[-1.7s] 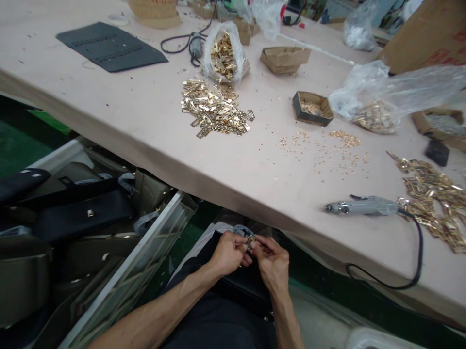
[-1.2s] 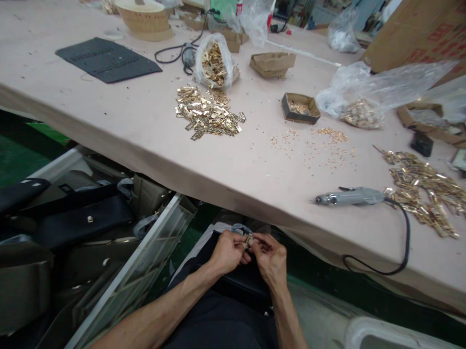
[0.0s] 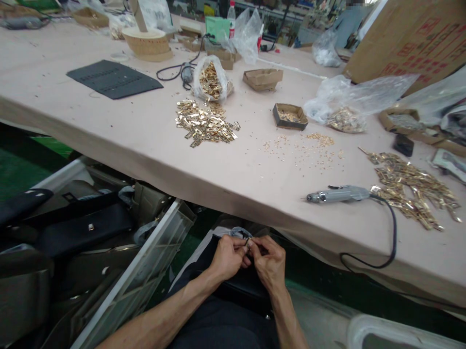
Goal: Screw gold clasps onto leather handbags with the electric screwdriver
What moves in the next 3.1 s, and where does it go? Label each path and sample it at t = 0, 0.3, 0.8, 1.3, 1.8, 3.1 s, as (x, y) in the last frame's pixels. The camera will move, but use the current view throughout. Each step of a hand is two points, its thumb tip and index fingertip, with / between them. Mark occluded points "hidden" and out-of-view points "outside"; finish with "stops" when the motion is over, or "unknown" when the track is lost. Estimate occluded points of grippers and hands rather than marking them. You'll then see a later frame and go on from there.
left hand: (249, 248)/(256, 248) (248, 249)/(254, 254) (254, 251)/(256, 252) (253, 253)/(256, 250) (252, 260)/(256, 253) (251, 245)/(252, 259)
right hand: (252, 242)/(249, 243) (252, 243)/(248, 241) (255, 240)/(251, 241) (256, 244)/(250, 240) (260, 249)/(251, 252) (250, 242)/(243, 243)

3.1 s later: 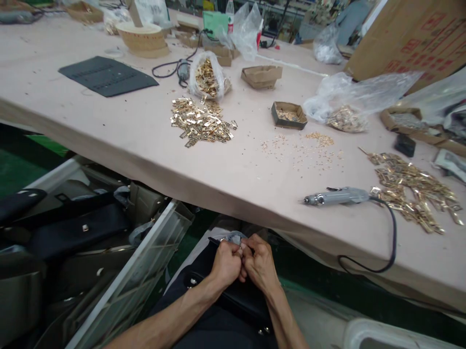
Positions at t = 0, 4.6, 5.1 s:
grey electric screwdriver: (339, 198) (351, 173) (352, 173)
black leather handbag with grey handle: (233, 293) hidden (236, 251)
right hand: (246, 245)/(238, 246) (362, 158)/(365, 167) (362, 157)/(365, 167)

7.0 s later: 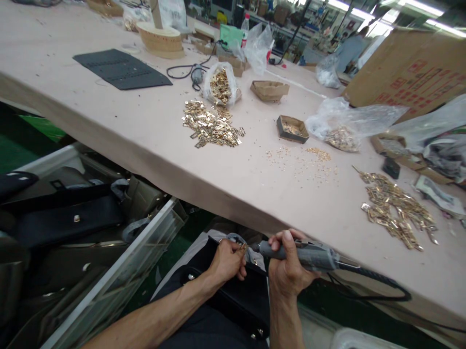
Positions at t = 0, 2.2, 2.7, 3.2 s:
grey electric screwdriver: (299, 255) (285, 249) (283, 259) (378, 280)
left hand: (252, 243)/(246, 264) (247, 255)/(246, 268) (248, 258)/(247, 270) (252, 256)/(250, 259)
right hand: (288, 231)/(292, 233) (263, 233)/(271, 233) (257, 252)/(264, 246) (382, 271)/(376, 258)

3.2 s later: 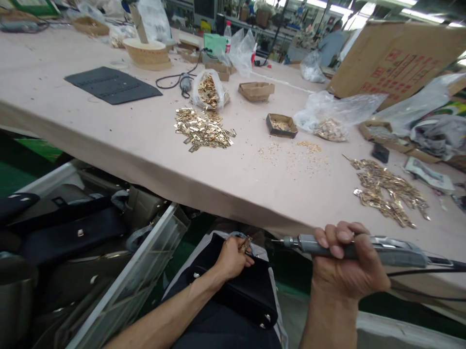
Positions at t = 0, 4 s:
grey electric screwdriver: (357, 250) (346, 182)
black leather handbag with grey handle: (237, 287) (237, 254)
left hand: (252, 249)/(251, 253) (247, 242)/(245, 243)
right hand: (359, 241)/(354, 231) (364, 163)/(365, 174)

